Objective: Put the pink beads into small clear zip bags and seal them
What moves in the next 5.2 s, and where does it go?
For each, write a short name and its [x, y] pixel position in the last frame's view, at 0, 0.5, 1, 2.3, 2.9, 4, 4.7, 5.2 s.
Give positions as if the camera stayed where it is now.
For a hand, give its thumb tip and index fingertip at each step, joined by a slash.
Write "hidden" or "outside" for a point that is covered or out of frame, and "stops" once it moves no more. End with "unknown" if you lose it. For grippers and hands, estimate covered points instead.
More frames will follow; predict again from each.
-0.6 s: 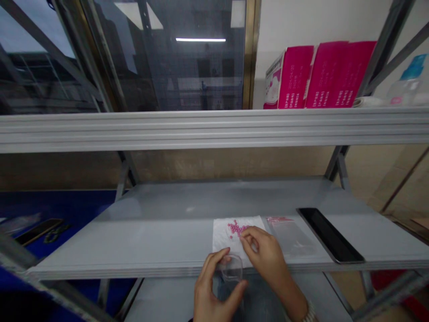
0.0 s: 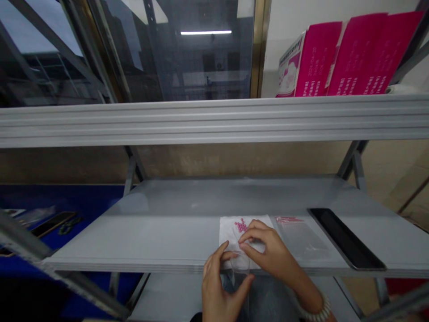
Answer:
small clear zip bag: [239, 274] [239, 274] [241, 273] [240, 274] [237, 278] [245, 297] [229, 291] [202, 247]
left hand: [243, 272]/[226, 245] [243, 271]/[227, 245] [243, 270]/[228, 245] [244, 270]/[230, 245] [243, 271]/[228, 246] [227, 279]/[229, 297] [215, 276]/[216, 297] [187, 235]/[187, 245]
right hand: [242, 241]/[238, 244] [248, 233]/[246, 237] [254, 237]/[250, 242] [261, 234]/[256, 236] [242, 265]/[241, 268] [243, 285]/[237, 278] [228, 272]/[230, 276] [208, 231]/[208, 234]

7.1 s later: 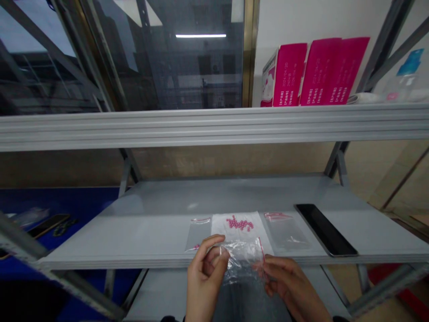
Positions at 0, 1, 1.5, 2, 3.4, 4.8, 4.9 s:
small clear zip bag: [241, 257] [240, 279] [240, 276] [242, 279] [241, 265] stops
left hand: [229, 250]/[224, 241] [242, 267]/[238, 290] [231, 271]/[234, 287] [248, 294]/[244, 251] [245, 258]/[238, 246] stops
right hand: [261, 262]/[257, 273] [238, 287]/[248, 287] [243, 266]/[256, 282] [251, 270]/[263, 279] [253, 231]/[249, 231] [244, 228]/[244, 233] [244, 230]/[243, 235]

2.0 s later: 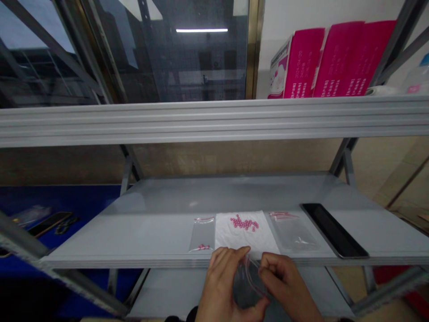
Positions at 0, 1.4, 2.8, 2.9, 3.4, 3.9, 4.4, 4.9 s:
small clear zip bag: [249, 282] [246, 266] [244, 265] [244, 265] [245, 266] [245, 265] [245, 265] [243, 260]
left hand: [255, 297]/[251, 252] [251, 259]/[244, 246] [249, 257]/[244, 246] [249, 257]/[244, 246] [250, 256]/[245, 246] [250, 257]/[245, 247] [249, 257]/[245, 247] [252, 261]/[240, 245]
right hand: [258, 273]/[272, 282] [258, 230]/[254, 230] [249, 227]/[249, 232] [249, 230]/[248, 234] [251, 228]/[247, 228] [250, 227]/[247, 229] [249, 232]/[246, 233] [251, 258]/[252, 260]

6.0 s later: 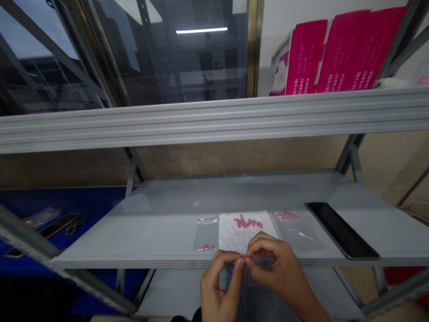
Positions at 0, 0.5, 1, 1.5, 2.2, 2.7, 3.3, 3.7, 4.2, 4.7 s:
small clear zip bag: [249, 275] [240, 269] [206, 256] [206, 236] stops
small clear zip bag: hidden hidden hidden hidden [302, 229] [272, 259] [250, 257] [258, 272] stops
left hand: [240, 260]/[244, 267] [225, 256]/[228, 260] [195, 232]/[197, 239] [196, 218]/[197, 220] [291, 229]/[302, 228] [253, 255]/[257, 253] [228, 251]/[224, 242] [264, 261]/[256, 283] [244, 263]/[244, 280] [258, 282]/[257, 251]
right hand: [249, 259]/[246, 263] [245, 252]/[245, 255] [216, 233]/[218, 234] [223, 211]/[222, 211] [323, 242]/[304, 224] [289, 246]/[290, 264] [269, 265]/[279, 274] [255, 279]/[263, 283] [261, 266]/[269, 280] [262, 259]/[274, 274]

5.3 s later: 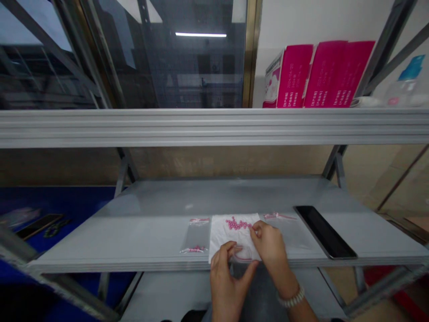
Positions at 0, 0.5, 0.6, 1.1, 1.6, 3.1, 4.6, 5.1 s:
small clear zip bag: [244, 264] [244, 264] [244, 264] [242, 264] [242, 265] [240, 280] [182, 242] [196, 238]
left hand: [251, 258]/[237, 244] [250, 260]/[237, 246] [250, 261]/[238, 246] [249, 261]/[237, 246] [248, 262]/[236, 246] [232, 263]/[232, 270] [175, 223]/[174, 227] [190, 214]/[189, 217]
right hand: [251, 230]/[248, 233] [255, 228]/[249, 226] [255, 228]/[249, 228] [254, 230]/[247, 229] [252, 232]/[248, 235] [246, 265]/[241, 259] [191, 223]/[189, 226] [212, 215]/[211, 214]

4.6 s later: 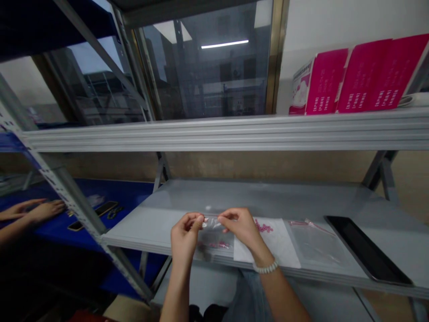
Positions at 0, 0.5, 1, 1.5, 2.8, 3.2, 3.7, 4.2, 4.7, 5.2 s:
small clear zip bag: [214, 233] [223, 233] [223, 229] stops
small clear zip bag: hidden hidden [317, 240] [313, 243] [258, 262] [271, 260] [269, 266] [269, 271] [264, 264] [264, 263]
left hand: [206, 216]/[204, 220] [216, 212]/[215, 214] [303, 245]/[307, 234] [290, 238]/[299, 241] [243, 245]/[243, 242] [273, 265]/[271, 274] [266, 260]/[267, 276] [279, 294]/[271, 242] [267, 265]/[264, 248] [271, 258]/[260, 244]
right hand: [218, 219]/[217, 221] [236, 214]/[235, 213] [332, 242]/[324, 238] [341, 246]/[326, 268] [274, 269]/[277, 280] [269, 267]/[278, 278] [265, 258]/[277, 281] [277, 264]/[288, 280] [276, 236]/[278, 254] [274, 231]/[270, 233]

